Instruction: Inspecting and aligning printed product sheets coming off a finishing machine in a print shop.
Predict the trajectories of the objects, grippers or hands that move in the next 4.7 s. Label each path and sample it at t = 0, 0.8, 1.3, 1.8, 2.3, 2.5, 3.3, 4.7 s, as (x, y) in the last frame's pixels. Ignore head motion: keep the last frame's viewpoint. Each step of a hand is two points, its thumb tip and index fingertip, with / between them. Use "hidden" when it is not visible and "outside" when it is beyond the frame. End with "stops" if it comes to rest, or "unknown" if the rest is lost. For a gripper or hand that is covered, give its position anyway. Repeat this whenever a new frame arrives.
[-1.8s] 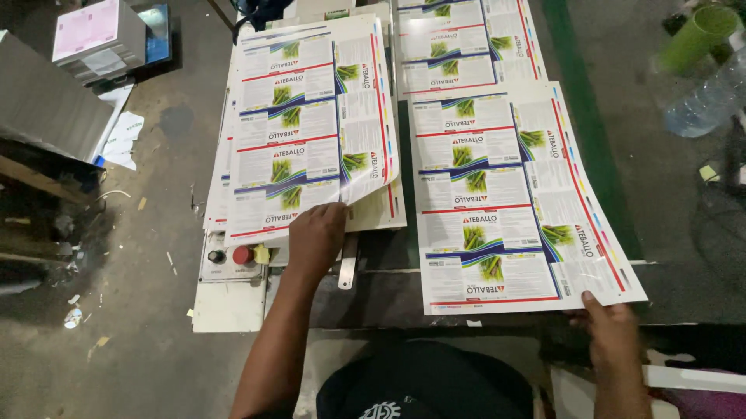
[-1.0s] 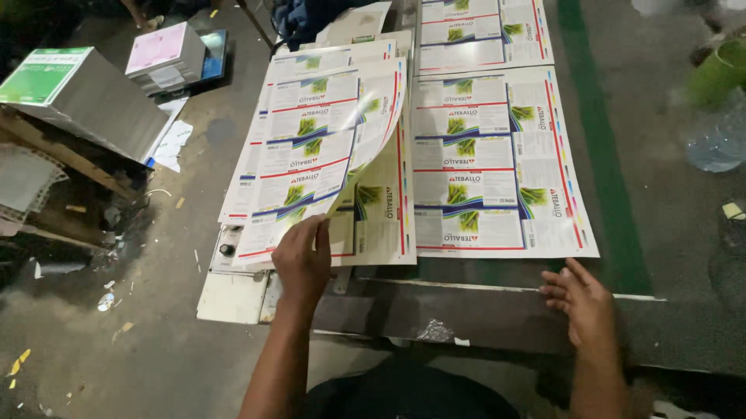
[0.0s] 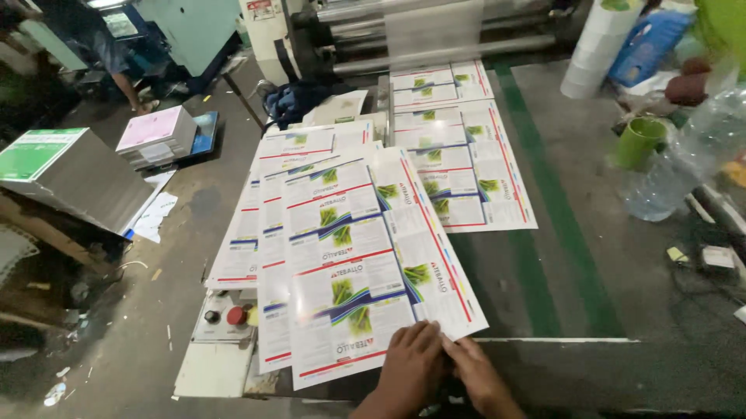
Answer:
printed Teballo label sheet: (371, 256) (435, 255) (442, 261) (445, 218) (415, 200) stops
printed Teballo label sheet: (321, 244) (287, 248) (278, 229) (290, 237) (277, 255) (257, 237) (378, 276) (349, 145)
printed Teballo label sheet: hidden hidden hidden hidden hidden hidden (246, 261) (272, 257)
left hand: (440, 361)/(438, 336) (352, 338)/(344, 300) (277, 302)/(280, 287) (307, 335)/(309, 310) (301, 309)/(298, 307) (312, 305)/(313, 296) (366, 353)/(350, 323) (336, 326)/(334, 313)
right hand: (453, 347)/(444, 340) (563, 354)/(558, 348) (551, 357)/(548, 349) (521, 301)/(520, 296) (484, 355)/(480, 343) (446, 352)/(441, 341) (519, 355)/(516, 349) (510, 322)/(512, 311)

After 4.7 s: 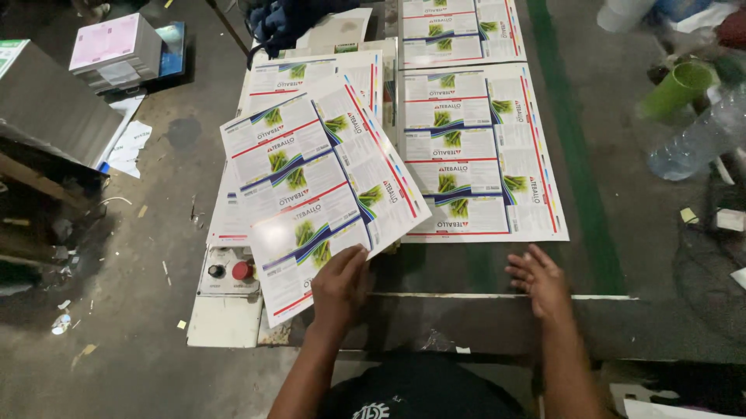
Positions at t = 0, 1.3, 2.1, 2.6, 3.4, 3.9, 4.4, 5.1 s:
printed Teballo label sheet: (317, 194) (473, 205) (468, 176) (442, 38) stops
printed Teballo label sheet: (305, 140) (305, 140) (304, 152) (324, 180) (417, 202) (485, 212) (503, 218) (477, 163)
left hand: (366, 263)/(365, 251) (384, 244)/(358, 221) (370, 235)/(365, 239) (405, 272)/(400, 270) (388, 248)/(387, 240) (373, 250)/(347, 224) (353, 213)/(349, 213) (334, 218)/(333, 214)
right hand: (526, 256)/(526, 245) (580, 314)/(578, 306) (542, 292)/(540, 286) (519, 274)/(517, 262) (506, 293)/(500, 289) (563, 308)/(562, 301) (577, 322)/(573, 318) (535, 248)/(533, 243)

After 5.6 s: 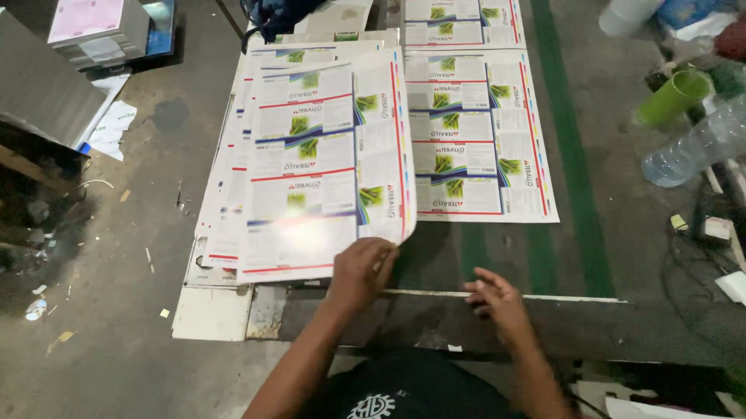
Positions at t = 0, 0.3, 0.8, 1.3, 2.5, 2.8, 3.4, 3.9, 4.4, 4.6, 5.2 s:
printed Teballo label sheet: (329, 163) (367, 190) (448, 194) (496, 213) (465, 43) stops
printed Teballo label sheet: hidden (302, 163) (305, 166) (309, 162) (331, 190) (366, 206) (442, 218) (492, 224) (486, 221) (477, 205) (461, 151)
left hand: (395, 253)/(391, 250) (458, 313)/(452, 297) (376, 266)/(371, 243) (347, 275)/(350, 247) (404, 268)/(402, 264) (452, 304)/(442, 296) (365, 238)/(357, 218) (344, 229)/(341, 217) (321, 197)/(319, 195) (320, 196)/(314, 196) (329, 210)/(327, 203)
right hand: (484, 282)/(481, 270) (434, 317)/(432, 302) (520, 294)/(517, 286) (564, 317)/(564, 309) (470, 294)/(472, 277) (438, 301)/(433, 296) (535, 298)/(534, 290) (578, 318)/(579, 309) (554, 313)/(556, 305) (536, 286)/(536, 280) (506, 272)/(506, 259)

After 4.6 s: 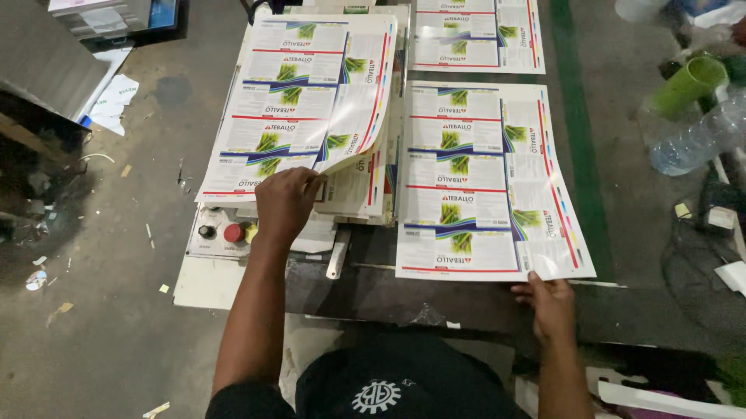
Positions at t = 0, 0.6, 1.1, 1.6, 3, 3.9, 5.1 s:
printed Teballo label sheet: (485, 177) (475, 113) (475, 113) (475, 113) (475, 113) (475, 113) hidden
printed Teballo label sheet: (302, 109) (300, 101) (350, 190) (450, 182) outside stops
printed Teballo label sheet: hidden hidden (299, 109) (299, 109) (311, 139) (401, 179) (483, 198)
left hand: (321, 177)/(315, 178) (330, 191)/(329, 183) (437, 285)/(429, 274) (357, 222)/(349, 197) (359, 221)/(355, 220) (401, 244)/(399, 231) (338, 190)/(335, 193)
right hand: (533, 273)/(533, 268) (503, 259)/(504, 247) (458, 266)/(450, 266) (541, 279)/(538, 273) (539, 262)/(539, 251) (504, 264)/(499, 257) (568, 300)/(566, 292)

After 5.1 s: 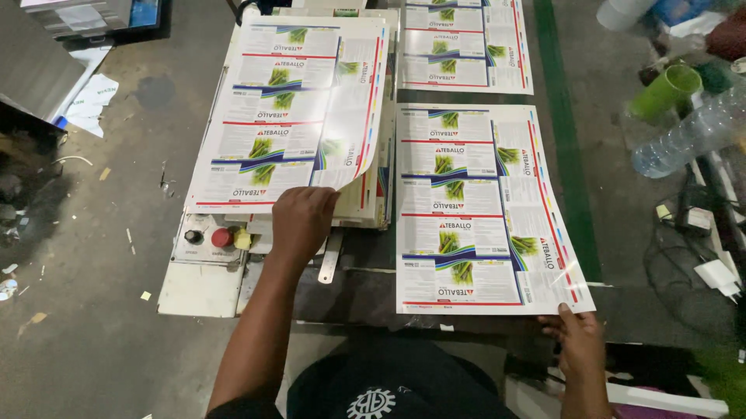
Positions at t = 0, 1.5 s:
printed Teballo label sheet: (481, 205) (471, 85)
printed Teballo label sheet: (294, 112) (368, 176)
left hand: (338, 196)/(334, 200) (438, 277)/(437, 268)
right hand: (562, 306)/(560, 298) (436, 299)/(435, 275)

